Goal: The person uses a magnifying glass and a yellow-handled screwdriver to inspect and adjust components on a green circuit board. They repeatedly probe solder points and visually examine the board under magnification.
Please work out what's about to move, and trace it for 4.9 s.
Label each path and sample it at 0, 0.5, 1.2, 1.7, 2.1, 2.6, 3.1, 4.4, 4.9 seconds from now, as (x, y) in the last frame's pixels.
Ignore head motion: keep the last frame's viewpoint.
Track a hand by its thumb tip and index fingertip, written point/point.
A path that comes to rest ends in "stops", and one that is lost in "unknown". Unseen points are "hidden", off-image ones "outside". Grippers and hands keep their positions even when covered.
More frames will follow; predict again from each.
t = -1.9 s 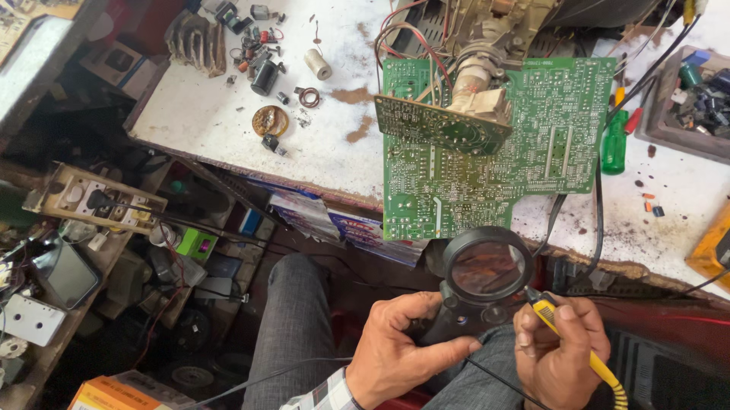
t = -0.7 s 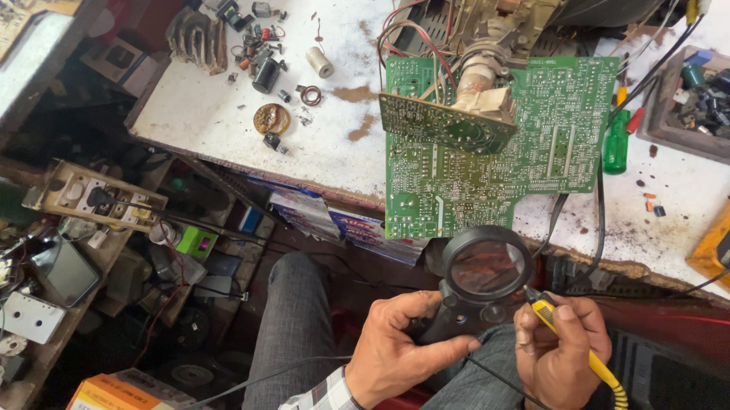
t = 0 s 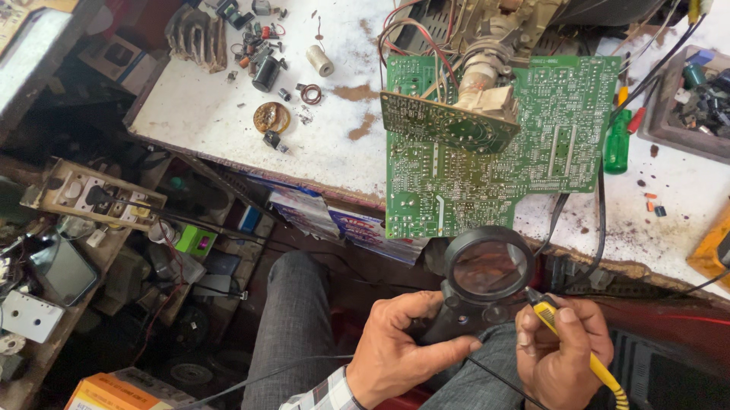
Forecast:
black magnifying glass: (476, 287) (474, 287) (471, 287) (469, 287) (470, 288) (467, 289) (174, 268) outside outside
yellow-handled soldering iron: (547, 314) (542, 314) (547, 317) (547, 315) (551, 316) (553, 309) (554, 287) (649, 343) (658, 321)
left hand: (474, 350)/(469, 310) (473, 349)/(466, 311) (471, 348)/(467, 310) (471, 350)/(466, 313) (471, 351)/(465, 315) (471, 349)/(465, 311) (237, 290)/(225, 286) (473, 254)/(478, 231) (462, 238)/(474, 235)
right hand: (567, 311)/(553, 310) (558, 313)/(550, 309) (567, 317)/(554, 314) (565, 313)/(555, 312) (570, 315)/(555, 314) (573, 312)/(560, 316) (567, 278)/(560, 282) (676, 360)/(667, 362) (683, 330)/(662, 336)

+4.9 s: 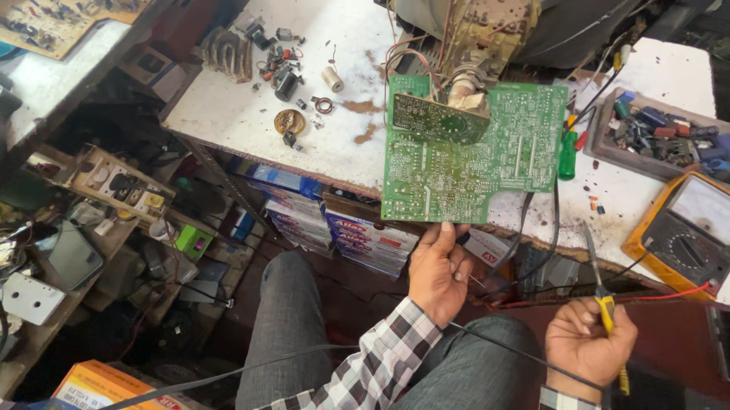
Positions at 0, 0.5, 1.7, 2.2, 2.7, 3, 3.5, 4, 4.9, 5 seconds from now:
yellow-handled soldering iron: (605, 305) (599, 304) (585, 297) (543, 283) (531, 278) (530, 276) (527, 278) (555, 286) (596, 295) (601, 283)
green circuit board: (471, 154) (477, 155) (474, 154) (476, 155) (479, 156) (480, 155) (478, 155) (478, 154) (481, 149) (484, 147)
right hand: (624, 312)/(608, 318) (619, 313)/(604, 320) (605, 307)/(596, 317) (563, 281)/(552, 278) (548, 272)/(540, 273) (546, 271)/(537, 275) (545, 274)/(538, 275) (576, 285)/(569, 290) (621, 311)/(608, 298) (593, 299)/(595, 284)

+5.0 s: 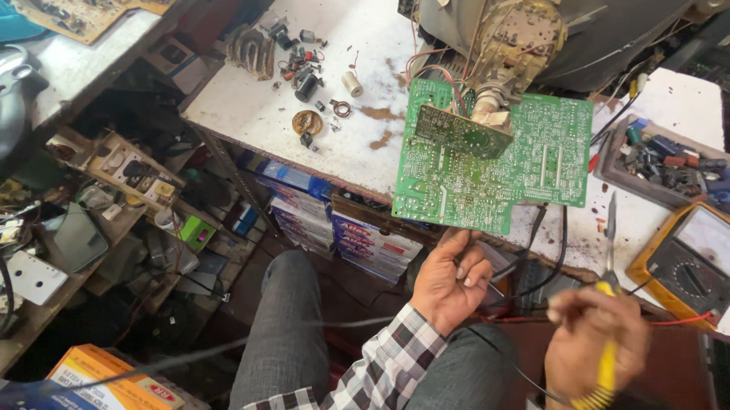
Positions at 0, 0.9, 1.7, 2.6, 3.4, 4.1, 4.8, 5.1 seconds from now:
yellow-handled soldering iron: (608, 294) (548, 233) (552, 236) (551, 240) (557, 266) (593, 325) (538, 298) (534, 296)
left hand: (462, 231)/(463, 227) (466, 230)/(466, 230) (476, 236)/(473, 233) (469, 238)/(469, 235) (454, 239)/(460, 240) (447, 234)/(455, 236) (449, 235)/(455, 238) (449, 236)/(459, 241)
right hand: (600, 309)/(602, 295) (497, 239)/(528, 240) (499, 237)/(532, 241) (497, 240)/(533, 247) (537, 276)/(547, 264) (611, 342)/(591, 334) (557, 301)/(543, 288) (553, 300)/(539, 287)

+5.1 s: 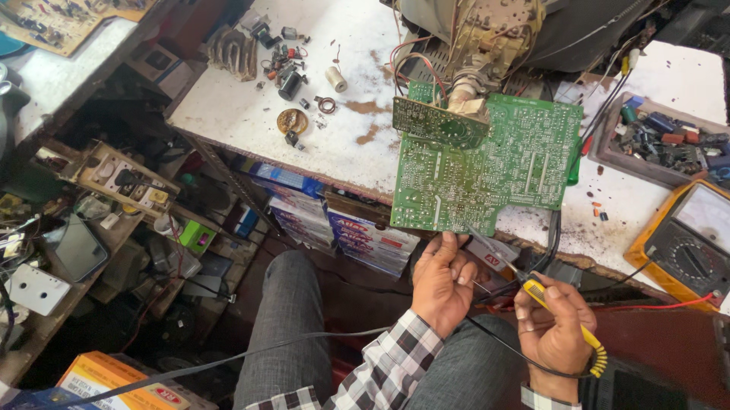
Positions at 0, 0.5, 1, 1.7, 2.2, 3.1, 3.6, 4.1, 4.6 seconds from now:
yellow-handled soldering iron: (535, 289) (537, 291) (536, 289) (532, 292) (606, 318) (534, 291) (535, 292) (529, 296) (609, 316)
right hand: (554, 293)/(540, 280) (557, 293)/(541, 281) (557, 290)/(542, 279) (548, 290)/(538, 282) (630, 328)/(604, 329) (553, 292)/(540, 284) (556, 292)/(543, 287) (545, 296)/(536, 289) (626, 320)/(614, 325)

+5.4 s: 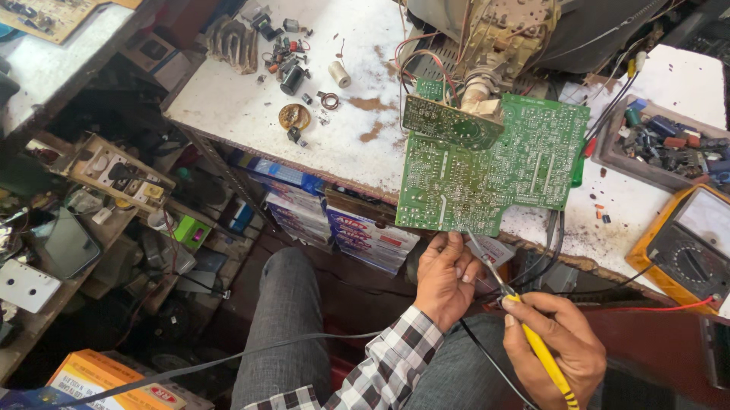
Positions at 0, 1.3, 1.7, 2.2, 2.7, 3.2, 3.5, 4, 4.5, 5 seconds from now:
yellow-handled soldering iron: (513, 303) (504, 311) (495, 305) (493, 305) (488, 305) (490, 302) (487, 302) (558, 307) (653, 303) (621, 284)
green circuit board: (488, 163) (489, 163) (488, 165) (489, 164) (489, 162) (489, 162) (489, 163) (488, 162) (469, 162) (471, 160)
left hand: (452, 231)/(457, 237) (449, 231)/(455, 238) (450, 231)/(452, 240) (450, 232)/(449, 243) (450, 230)/(454, 236) (450, 231)/(453, 237) (449, 230)/(452, 237) (448, 230)/(458, 236) (437, 228)/(448, 231) (438, 226)/(451, 231)
right hand: (509, 319)/(514, 300) (498, 321)/(499, 310) (487, 320)/(491, 304) (487, 319)/(489, 303) (475, 325)/(478, 304) (482, 318)/(484, 299) (477, 319)/(478, 299) (573, 317)/(577, 302) (671, 303)/(666, 299) (634, 283)/(630, 278)

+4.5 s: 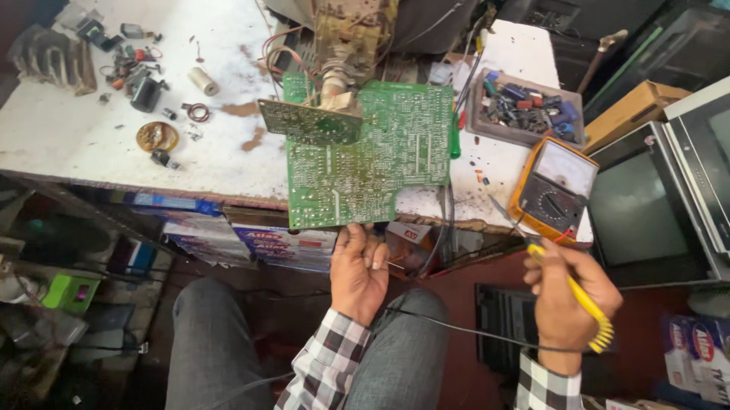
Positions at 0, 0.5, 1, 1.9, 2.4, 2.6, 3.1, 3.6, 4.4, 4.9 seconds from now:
yellow-handled soldering iron: (537, 252) (512, 241) (511, 258) (445, 264) (465, 228) (466, 221) (462, 238) (456, 242) (283, 194) (204, 162)
green circuit board: (367, 151) (368, 150) (379, 149) (382, 150) (385, 149) (386, 150) (384, 149) (385, 148) (390, 151) (388, 162)
left hand: (349, 222)/(360, 223) (349, 221)/(363, 223) (354, 220)/(365, 224) (359, 223)/(368, 224) (362, 221)/(371, 225) (362, 222)/(370, 225) (361, 221)/(371, 224) (360, 220)/(370, 223) (376, 231)/(376, 225) (317, 209)/(320, 207)
right hand: (549, 249)/(546, 246) (521, 238)/(518, 234) (525, 256)/(516, 256) (459, 260)/(451, 251) (480, 220)/(467, 217) (480, 213)/(466, 211) (477, 232)/(465, 225) (471, 236)/(459, 231) (294, 198)/(292, 187) (196, 156)/(202, 157)

